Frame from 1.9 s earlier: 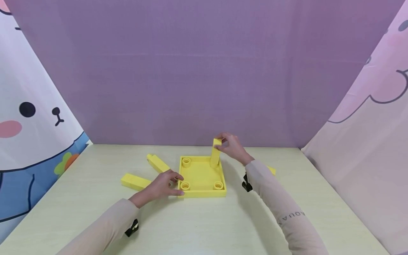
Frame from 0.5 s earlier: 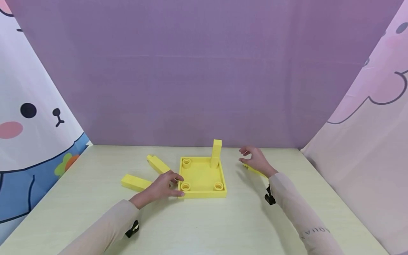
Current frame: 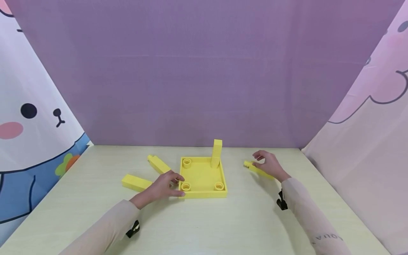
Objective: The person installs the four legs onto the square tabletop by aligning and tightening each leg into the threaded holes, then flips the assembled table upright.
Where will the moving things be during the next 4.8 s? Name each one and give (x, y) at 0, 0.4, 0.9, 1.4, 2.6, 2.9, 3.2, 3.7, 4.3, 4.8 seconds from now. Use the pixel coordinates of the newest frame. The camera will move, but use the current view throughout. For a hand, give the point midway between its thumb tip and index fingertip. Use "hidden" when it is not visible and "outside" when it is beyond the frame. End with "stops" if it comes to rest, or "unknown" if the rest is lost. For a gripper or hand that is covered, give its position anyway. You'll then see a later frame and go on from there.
yellow square table leg: (259, 170) (259, 170) (259, 170) (260, 169) (261, 168) (262, 165) (261, 163) (258, 161) (256, 160) (253, 162)
right hand: (252, 160) (260, 163) (264, 166) (266, 171) (267, 168) (268, 164) (267, 161) (263, 157) (260, 154) (256, 155)

